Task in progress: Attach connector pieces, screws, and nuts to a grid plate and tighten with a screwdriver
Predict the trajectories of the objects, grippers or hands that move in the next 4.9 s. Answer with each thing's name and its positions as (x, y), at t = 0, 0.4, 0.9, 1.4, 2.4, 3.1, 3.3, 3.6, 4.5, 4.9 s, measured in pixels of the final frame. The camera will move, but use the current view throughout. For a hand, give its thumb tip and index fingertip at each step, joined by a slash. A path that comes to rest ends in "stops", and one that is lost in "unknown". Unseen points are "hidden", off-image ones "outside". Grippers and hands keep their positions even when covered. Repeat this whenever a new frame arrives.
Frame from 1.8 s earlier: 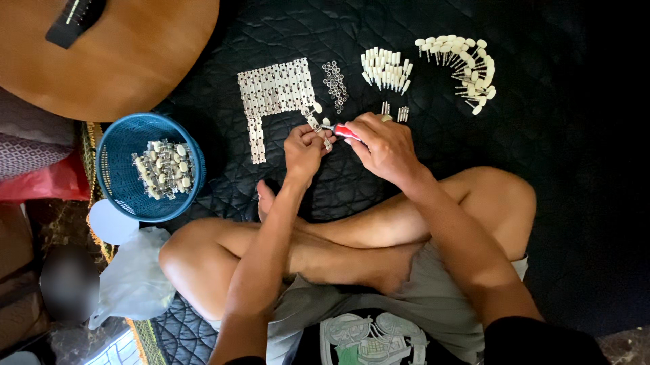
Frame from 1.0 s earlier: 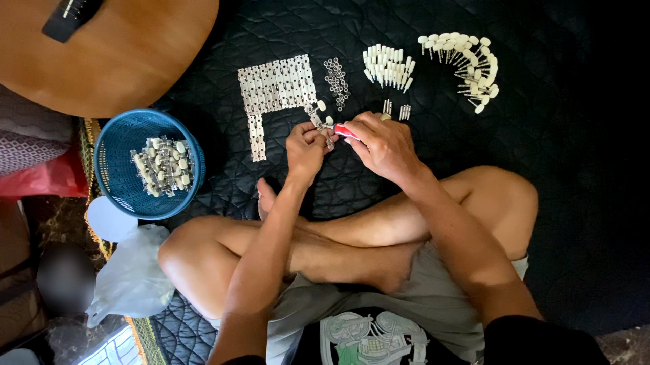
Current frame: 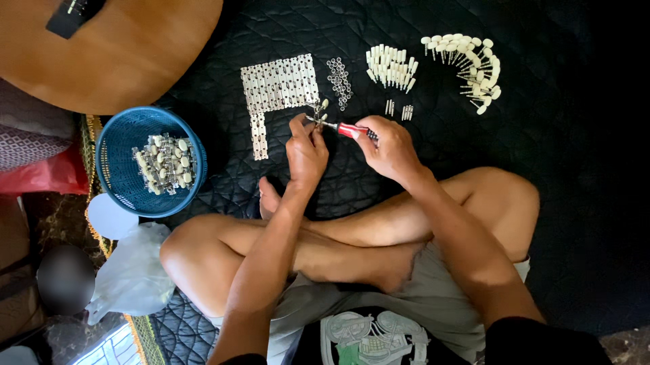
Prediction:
right hand: (355, 135)/(356, 126) (359, 130)/(355, 123) (360, 125)/(354, 119) (361, 125)/(355, 119) (359, 128)/(354, 121) (359, 124)/(355, 121) (354, 129)/(352, 121) (355, 128)/(352, 123) (359, 138)/(366, 114) (367, 128)/(369, 117)

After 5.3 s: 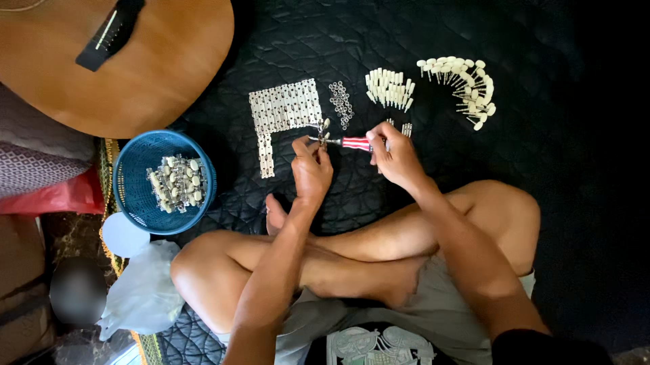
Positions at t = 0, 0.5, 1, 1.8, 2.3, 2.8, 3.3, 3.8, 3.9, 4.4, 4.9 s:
right hand: (369, 135)/(368, 139) (367, 142)/(370, 133) (367, 143)/(375, 130) (374, 131)/(370, 134) (373, 132)/(374, 134) (368, 143)/(373, 129) (371, 133)/(368, 139) (364, 142)/(367, 129) (363, 147)/(362, 132) (349, 152)/(349, 140) (356, 151)/(358, 139)

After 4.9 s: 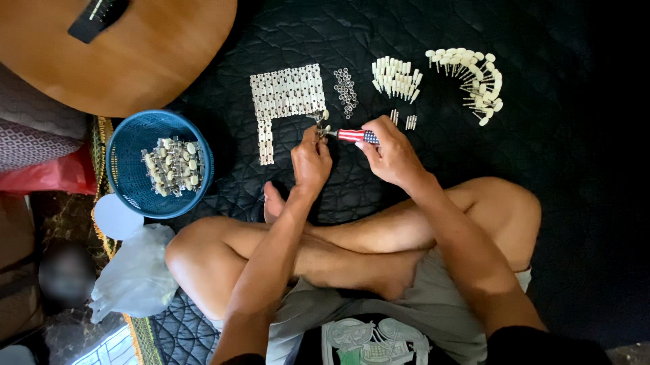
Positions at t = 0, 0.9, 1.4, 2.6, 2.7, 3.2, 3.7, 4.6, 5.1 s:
metal tuner plate with white knobs: (321, 130) (320, 131) (323, 130) (317, 128) (304, 128) (328, 133) (329, 135) (342, 133) (350, 139)
stars-and-stripes screwdriver: (350, 136) (352, 142) (353, 145) (358, 143) (362, 145) (363, 149) (369, 153) stops
tuning key with white knob: (483, 120) (483, 120) (483, 120) (483, 120) (483, 120) (483, 120) (483, 120) (393, 134) (366, 154)
left hand: (321, 142)/(320, 131) (319, 142)/(320, 133) (320, 145)/(322, 132) (321, 138)/(319, 129) (310, 134)/(305, 125) (334, 132)/(333, 129) (332, 134)/(333, 127) (343, 143)/(346, 125) (351, 147)/(356, 133)
right hand: (360, 141)/(363, 129) (357, 154)/(367, 135) (355, 155)/(363, 137) (360, 146)/(360, 142) (363, 152)/(365, 145) (365, 156)/(366, 147) (490, 127)/(483, 120) (397, 136)/(386, 131) (363, 153)/(356, 153)

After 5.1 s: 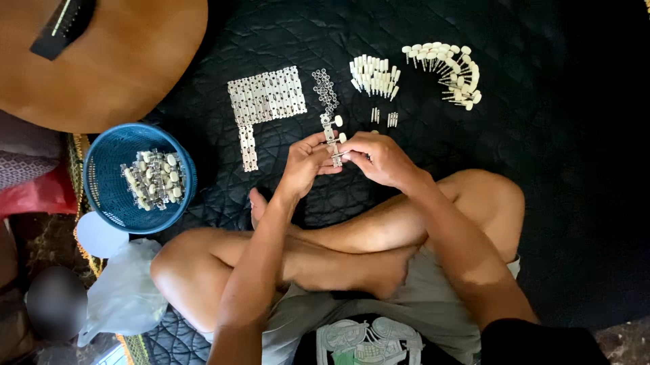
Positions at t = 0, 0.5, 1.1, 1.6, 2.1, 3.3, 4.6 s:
tuning key with white knob: (346, 155) (343, 156) (340, 157) (335, 153) (336, 150) (339, 144) (339, 125)
left hand: (333, 149)/(337, 134) (332, 149)/(334, 137) (330, 148)/(331, 133) (327, 146)/(324, 131) (325, 145)/(323, 132) (329, 141)/(327, 131) (312, 129)/(324, 132)
right hand: (344, 154)/(338, 154) (342, 152)/(337, 158) (337, 153)/(333, 154) (336, 153)/(332, 147) (388, 117)/(385, 109) (342, 146)/(337, 145) (345, 133)/(338, 135)

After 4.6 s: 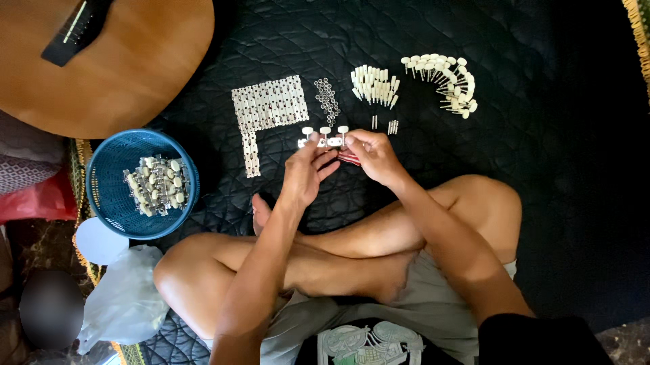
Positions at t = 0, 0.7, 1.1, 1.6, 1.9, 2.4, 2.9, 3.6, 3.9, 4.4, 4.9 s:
metal tuner plate with white knobs: (323, 143) (332, 162) (329, 163) (327, 153) (327, 154) (326, 155) (325, 152) (323, 151) (325, 150) (328, 151) (331, 152)
tuning key with white knob: (343, 131) (330, 148) (325, 151) (319, 144) (318, 146) (318, 146) (317, 144) (313, 143) (316, 142) (321, 143) (323, 143)
left hand: (316, 135)/(327, 139) (341, 162)/(340, 156) (336, 160)/(340, 161) (330, 152)/(334, 155) (330, 153)/(333, 155) (329, 155)/(331, 155) (329, 153)/(331, 153) (327, 153)/(328, 151) (328, 151)/(334, 153) (330, 155)/(331, 149) (329, 158)/(327, 144)
right hand: (348, 140)/(340, 141) (341, 146)/(339, 155) (335, 147)/(332, 151) (347, 124)/(334, 108) (342, 124)/(339, 113) (347, 127)/(348, 131) (350, 127)/(343, 128) (336, 146)/(332, 142) stops

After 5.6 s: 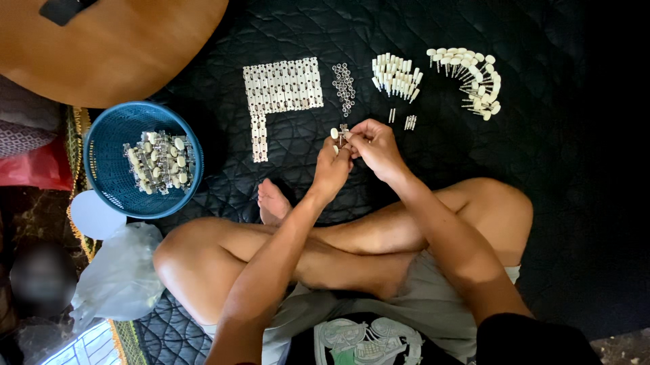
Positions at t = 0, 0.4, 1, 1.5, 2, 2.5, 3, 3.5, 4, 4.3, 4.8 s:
metal tuner plate with white knobs: (344, 146) (345, 149) (333, 143) (332, 144) (334, 145) (333, 145) (321, 143) (310, 138) (317, 139) stops
stars-and-stripes screwdriver: hidden hidden (364, 147) (369, 131) (365, 136) (363, 135) (376, 136) (360, 180) stops
tuning key with white knob: (334, 133) (334, 133) (320, 125) (320, 126) (321, 127) (321, 127) (307, 127) (293, 123) (301, 125) stops
small metal nut: (346, 134) (345, 133) hidden hidden hidden hidden (351, 152) stops
left hand: (345, 146)/(350, 145) (347, 145)/(352, 145) (336, 139)/(338, 135) (334, 139)/(335, 135) (334, 139)/(335, 136) (334, 140)/(337, 136) (324, 136)/(328, 140) (311, 131)/(314, 136) (317, 135)/(320, 132) stops
right hand: (351, 139)/(348, 134) (350, 137)/(349, 133) (373, 158)/(374, 146) (374, 140)/(373, 127) (371, 144)/(370, 135) (369, 144)/(368, 134) (380, 141)/(380, 130) (368, 151)/(365, 155) (352, 152)/(351, 152) (350, 141)/(346, 143) (353, 153)/(351, 153)

